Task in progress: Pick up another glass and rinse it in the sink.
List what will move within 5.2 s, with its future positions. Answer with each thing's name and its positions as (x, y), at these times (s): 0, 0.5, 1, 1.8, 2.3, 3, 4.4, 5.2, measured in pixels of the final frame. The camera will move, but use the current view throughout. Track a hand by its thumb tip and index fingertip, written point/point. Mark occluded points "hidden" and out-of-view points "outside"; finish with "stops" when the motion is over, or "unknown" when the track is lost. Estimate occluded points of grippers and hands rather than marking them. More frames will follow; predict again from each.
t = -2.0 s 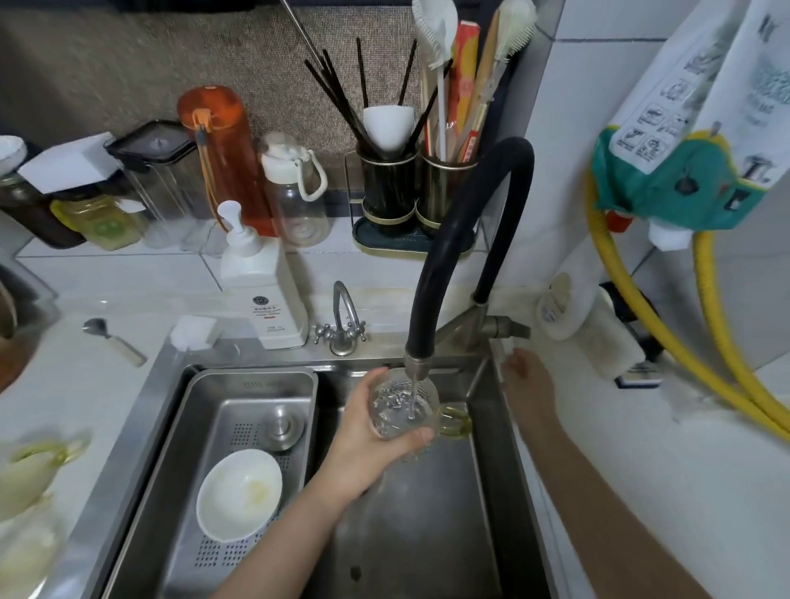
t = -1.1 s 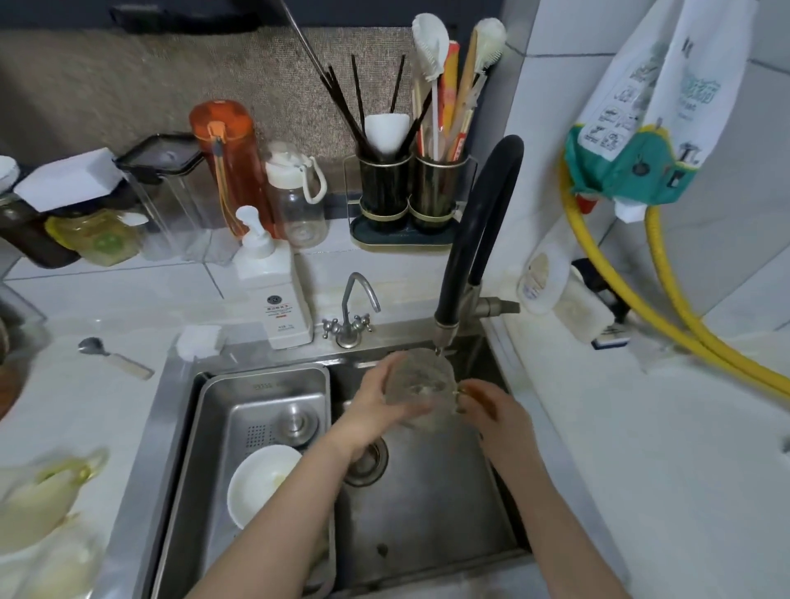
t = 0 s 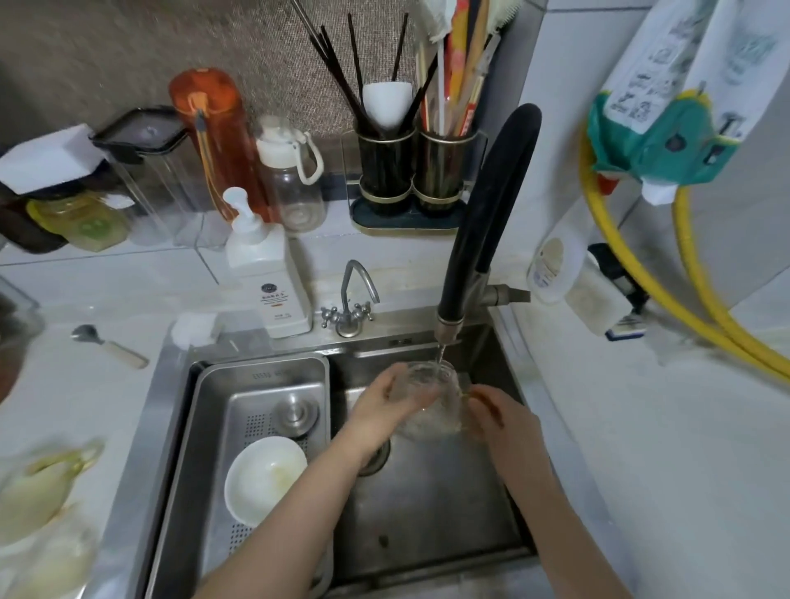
textured glass cup with yellow handle: (427, 400) (432, 439) (414, 463) (420, 380) (439, 378) (440, 373) (422, 405) (408, 403)
left hand: (438, 397)/(418, 374) (435, 401)/(422, 416) (413, 411)/(396, 429) (425, 405)/(391, 347) (445, 412)/(428, 350) (436, 408)/(426, 350) (418, 380)/(415, 373) (404, 358)/(400, 361)
right hand: (471, 400)/(465, 390) (480, 422)/(471, 425) (455, 442)/(453, 442) (459, 379)/(453, 376) (476, 382)/(473, 379) (479, 381)/(476, 379) (461, 396)/(460, 386) (408, 362)/(421, 345)

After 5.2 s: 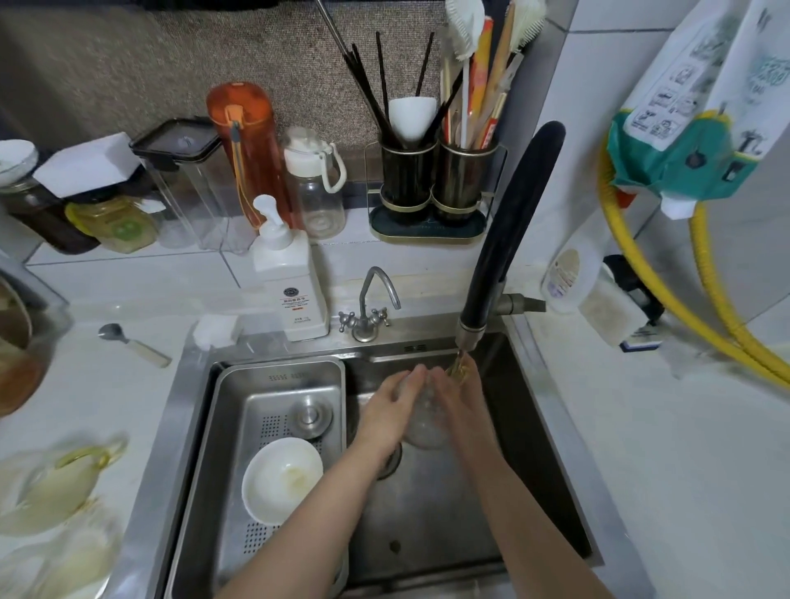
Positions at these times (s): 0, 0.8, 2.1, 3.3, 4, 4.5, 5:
textured glass cup with yellow handle: (426, 410) (425, 396) (447, 405) (450, 384) (455, 380) (451, 384) (450, 390)
left hand: (424, 366)/(418, 368) (430, 372)/(413, 352) (430, 355)/(428, 356) (433, 371)/(425, 346) (421, 377)/(430, 362) (407, 378)/(420, 372) (422, 390)/(419, 388)
right hand: (427, 369)/(439, 353) (439, 360)/(429, 353) (462, 361)/(449, 374) (439, 410)/(461, 357) (444, 393)/(455, 360) (438, 406)/(448, 367) (451, 362)/(451, 358)

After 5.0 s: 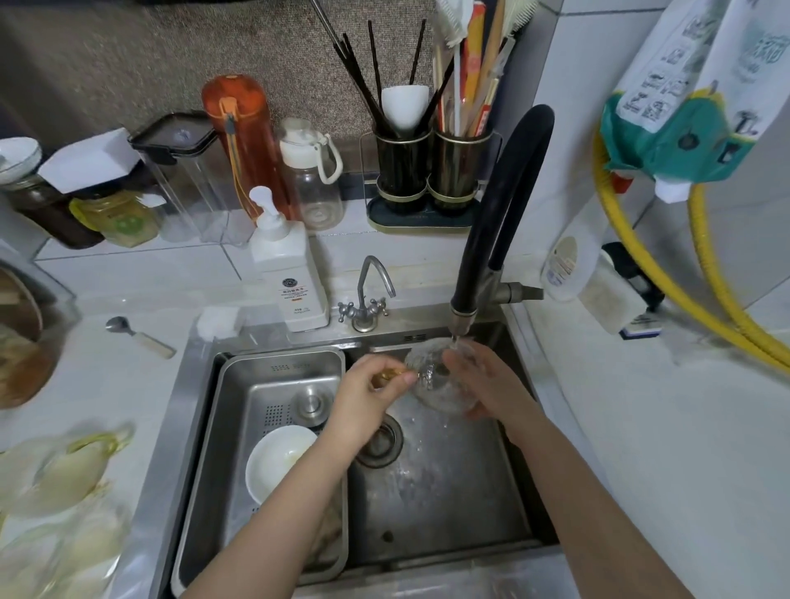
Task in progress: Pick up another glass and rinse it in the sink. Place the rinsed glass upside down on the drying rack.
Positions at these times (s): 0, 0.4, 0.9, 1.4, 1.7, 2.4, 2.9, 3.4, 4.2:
textured glass cup with yellow handle: (442, 375) (441, 366) (462, 368) (459, 362) (441, 380) (422, 431) (436, 455) (285, 539) outside
left hand: (415, 376)/(411, 373) (408, 379)/(405, 384) (430, 372)/(427, 378) (427, 362)/(427, 372) (408, 376)/(405, 389) (390, 431)/(383, 398) (420, 488)/(404, 442) outside/(214, 581) outside
right hand: (442, 348)/(443, 345) (464, 345)/(457, 338) (512, 323)/(520, 295) (499, 322)/(505, 302) (483, 365)/(479, 351) (426, 454)/(451, 422) (433, 499)/(454, 447) outside/(286, 559) outside

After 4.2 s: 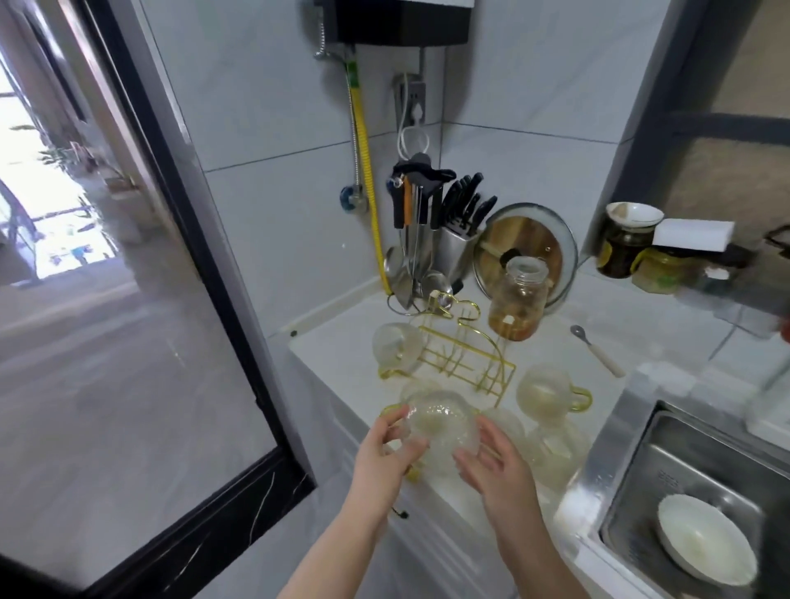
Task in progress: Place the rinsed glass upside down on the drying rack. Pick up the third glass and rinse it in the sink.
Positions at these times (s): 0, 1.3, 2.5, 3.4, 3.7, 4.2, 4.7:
textured glass cup with yellow handle: (439, 430) (468, 375) (463, 371) stops
textured glass cup with yellow handle: (422, 405) (422, 405) (422, 405) (421, 407) (416, 408) (501, 433) outside
left hand: (429, 437)/(415, 407) (452, 368)/(452, 353) (431, 368)/(436, 357) (404, 404)/(404, 378) (396, 404)/(402, 379) (479, 435)/(483, 386) outside
right hand: (452, 451)/(466, 418) (481, 383)/(491, 370) (474, 392)/(493, 375) (408, 416)/(445, 392) (400, 415)/(439, 392) (479, 450)/(530, 425) outside

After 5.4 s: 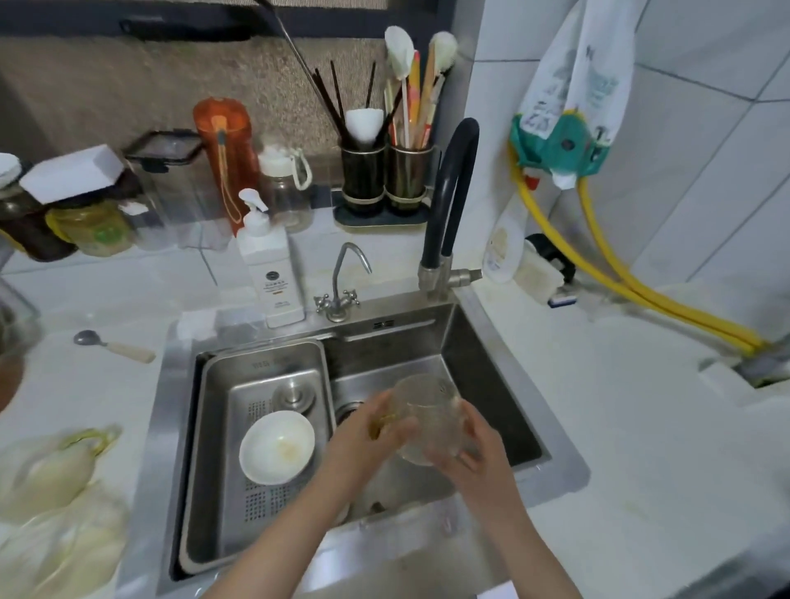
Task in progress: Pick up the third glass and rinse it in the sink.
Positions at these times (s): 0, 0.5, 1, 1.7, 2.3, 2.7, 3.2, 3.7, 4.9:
textured glass cup with yellow handle: (426, 417) (420, 393) (425, 384) (418, 424) (416, 372) (421, 347) (436, 323) (432, 318) (421, 343)
left hand: (424, 422)/(412, 395) (393, 374)/(394, 385) (414, 386)/(406, 363) (400, 393)/(401, 401) (384, 361)/(386, 369) (395, 353)/(391, 357) (408, 334)/(407, 337) (405, 330)/(405, 331) (428, 356)/(402, 325)
right hand: (420, 455)/(441, 408) (427, 395)/(432, 390) (429, 376)/(435, 365) (418, 399)/(420, 388) (425, 371)/(423, 348) (443, 340)/(437, 323) (473, 284)/(473, 288) (486, 281)/(477, 289) (416, 368)/(421, 326)

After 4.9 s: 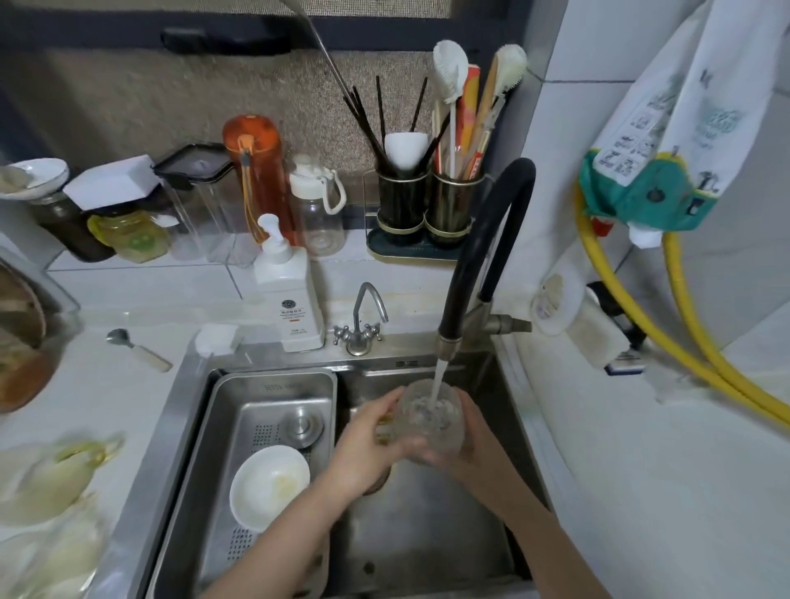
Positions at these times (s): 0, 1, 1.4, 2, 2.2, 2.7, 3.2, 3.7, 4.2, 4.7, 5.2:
textured glass cup with yellow handle: (428, 420) (441, 421) (441, 416) (437, 411) (414, 412) (428, 431) (421, 420) (438, 404) (428, 409) (421, 407) (414, 414)
left hand: (432, 444)/(411, 390) (432, 441)/(418, 393) (434, 435)/(419, 385) (425, 427)/(415, 385) (406, 423)/(396, 384) (420, 400)/(414, 417) (417, 393)/(398, 397) (423, 422)/(416, 384) (404, 380)/(400, 396) (413, 394)/(401, 377) (407, 384)/(394, 414)
right hand: (419, 449)/(433, 395) (428, 439)/(441, 396) (433, 439)/(442, 394) (433, 428)/(439, 389) (411, 425)/(418, 388) (426, 409)/(426, 415) (412, 398)/(423, 390) (424, 426)/(444, 381) (409, 428)/(430, 382) (413, 397)/(426, 382) (425, 370)/(419, 376)

